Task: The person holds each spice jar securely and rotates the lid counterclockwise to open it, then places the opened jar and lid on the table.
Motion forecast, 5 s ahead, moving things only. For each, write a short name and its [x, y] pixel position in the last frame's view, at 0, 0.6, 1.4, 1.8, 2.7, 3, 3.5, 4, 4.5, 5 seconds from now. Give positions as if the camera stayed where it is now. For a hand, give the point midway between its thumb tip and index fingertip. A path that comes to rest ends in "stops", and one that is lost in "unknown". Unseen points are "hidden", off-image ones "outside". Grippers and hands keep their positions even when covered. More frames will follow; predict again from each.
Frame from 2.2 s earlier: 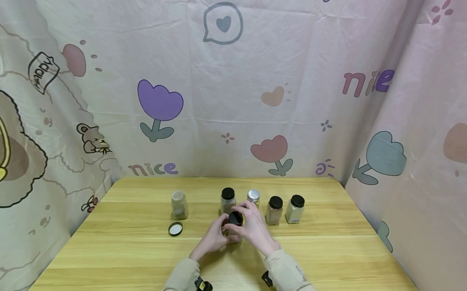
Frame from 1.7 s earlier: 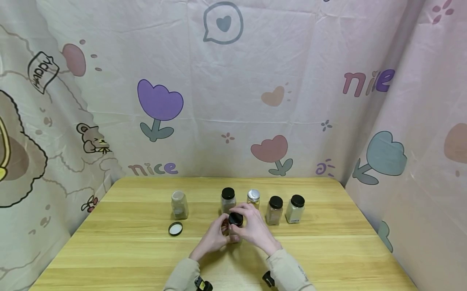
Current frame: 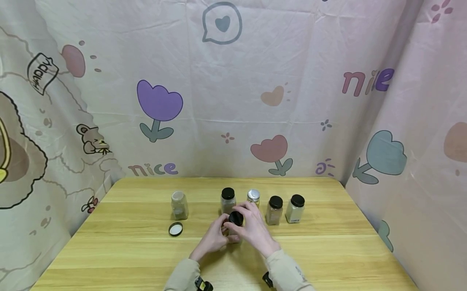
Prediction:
glass jar of beige spice: [235, 234] [235, 235] [235, 235] [235, 234] [235, 234] [235, 234] [235, 234] [234, 232] [223, 225] [216, 222]
left hand: [233, 233] [233, 233] [233, 233] [232, 233] [232, 233] [233, 233] [232, 233] [232, 233] [220, 229] [212, 224]

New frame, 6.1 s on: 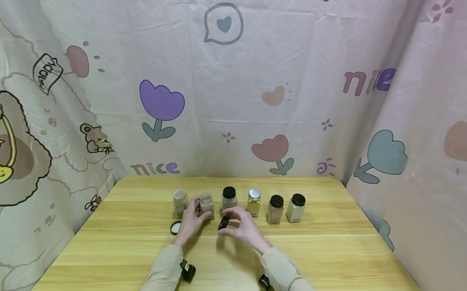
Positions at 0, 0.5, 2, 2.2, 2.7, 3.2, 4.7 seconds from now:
black jar lid with white liner: [223, 223] [223, 223] [207, 228] [206, 227] [204, 225] stops
left hand: [202, 207] [197, 203] [179, 202] stops
right hand: [215, 226] [215, 225] [199, 228] [198, 228] [197, 226] [197, 226] [206, 208]

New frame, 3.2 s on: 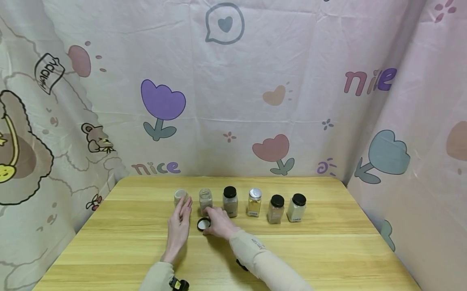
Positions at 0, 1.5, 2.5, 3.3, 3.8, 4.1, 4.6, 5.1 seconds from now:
glass jar of dark gray spice: [231, 207] [231, 207] [231, 207] [231, 207] [230, 206] [233, 208] [236, 215] [238, 221]
black jar lid: [230, 192] [230, 192] [230, 192] [230, 192] [230, 192] [232, 195] [235, 201] [238, 207]
left hand: [180, 202] [180, 202] [195, 204] [220, 206] [223, 202] [227, 206] [232, 214] [234, 221]
right hand: [198, 226] [207, 208] [229, 195] [242, 197] [245, 197] [244, 198] [240, 202] [234, 210]

